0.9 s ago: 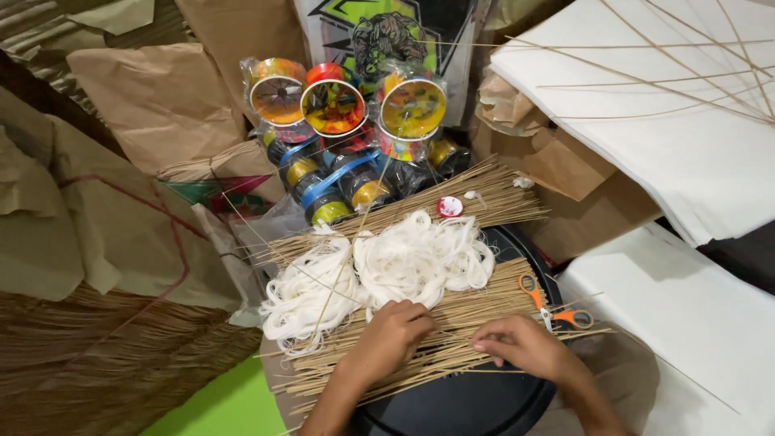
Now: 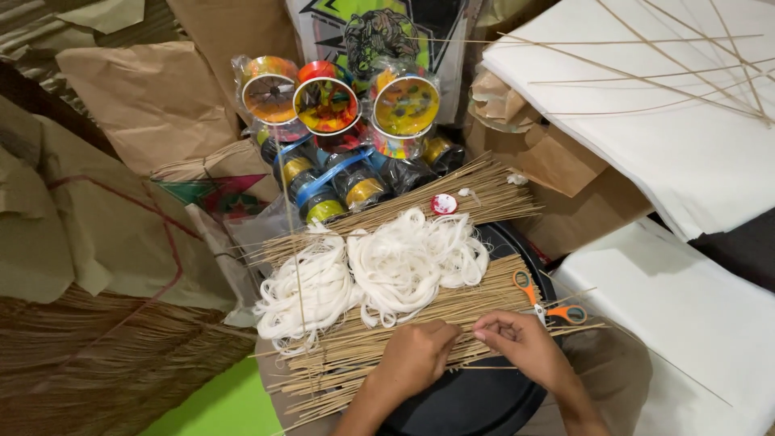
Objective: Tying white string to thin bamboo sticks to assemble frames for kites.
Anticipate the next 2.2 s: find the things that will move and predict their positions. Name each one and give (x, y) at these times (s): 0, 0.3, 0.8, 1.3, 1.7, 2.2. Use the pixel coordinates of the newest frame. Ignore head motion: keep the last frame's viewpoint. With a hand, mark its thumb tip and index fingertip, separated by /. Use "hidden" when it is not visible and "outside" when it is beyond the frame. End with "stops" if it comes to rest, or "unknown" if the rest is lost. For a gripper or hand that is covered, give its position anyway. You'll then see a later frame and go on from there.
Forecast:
thin white string strand: (467, 331) (470, 323) (475, 320) (483, 322) (464, 295) (455, 255)
left hand: (453, 338)/(460, 335) (460, 329)/(461, 331) (465, 330)/(472, 325) (473, 358)/(479, 354) (433, 292)/(441, 291) (432, 256)/(448, 263)
right hand: (476, 334)/(474, 334) (479, 324)/(473, 322) (484, 323)/(477, 320) (492, 303)/(489, 305) (494, 300)/(488, 304) (479, 261)/(473, 251)

